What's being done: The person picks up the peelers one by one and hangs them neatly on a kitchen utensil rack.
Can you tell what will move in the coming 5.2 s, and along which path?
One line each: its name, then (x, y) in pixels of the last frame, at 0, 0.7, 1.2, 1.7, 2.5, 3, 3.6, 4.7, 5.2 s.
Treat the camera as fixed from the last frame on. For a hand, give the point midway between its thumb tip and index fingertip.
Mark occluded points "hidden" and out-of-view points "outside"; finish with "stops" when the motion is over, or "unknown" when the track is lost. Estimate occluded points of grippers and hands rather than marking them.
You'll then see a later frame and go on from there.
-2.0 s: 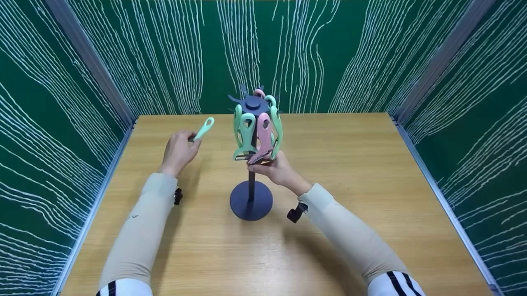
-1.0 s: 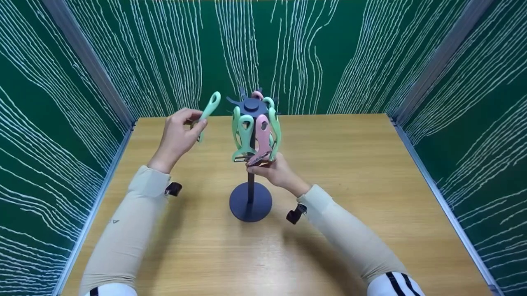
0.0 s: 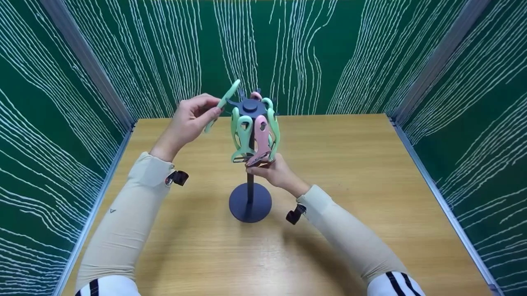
mint green peeler: (222, 104) (225, 117) (227, 129) stops
left hand: (234, 107) (237, 121) (241, 132) (234, 127) (236, 146) (244, 151) (254, 153) (264, 162) (263, 161)
right hand: (257, 164) (257, 165) (257, 164) (257, 164) (257, 164) (272, 164) (287, 166) (290, 171) (288, 160)

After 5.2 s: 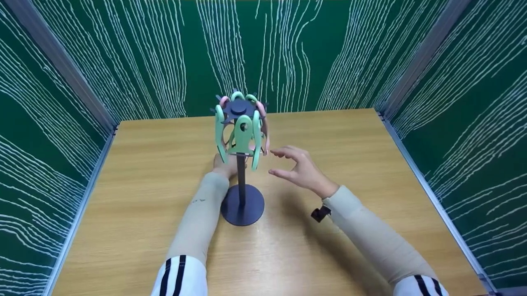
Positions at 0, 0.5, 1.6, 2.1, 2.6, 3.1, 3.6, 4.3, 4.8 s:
pink peeler: hidden hidden hidden (220, 149) (221, 139) (210, 131) (202, 126) (189, 120) (184, 118)
right hand: (279, 160) (282, 148) (257, 160) (250, 161) stops

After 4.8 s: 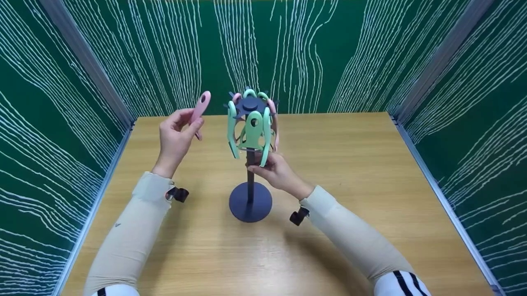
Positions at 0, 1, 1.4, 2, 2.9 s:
pink peeler: (198, 114) (206, 115) (215, 126) (221, 132) (236, 136)
left hand: (211, 113) (220, 118) (227, 127) (233, 134) (233, 135)

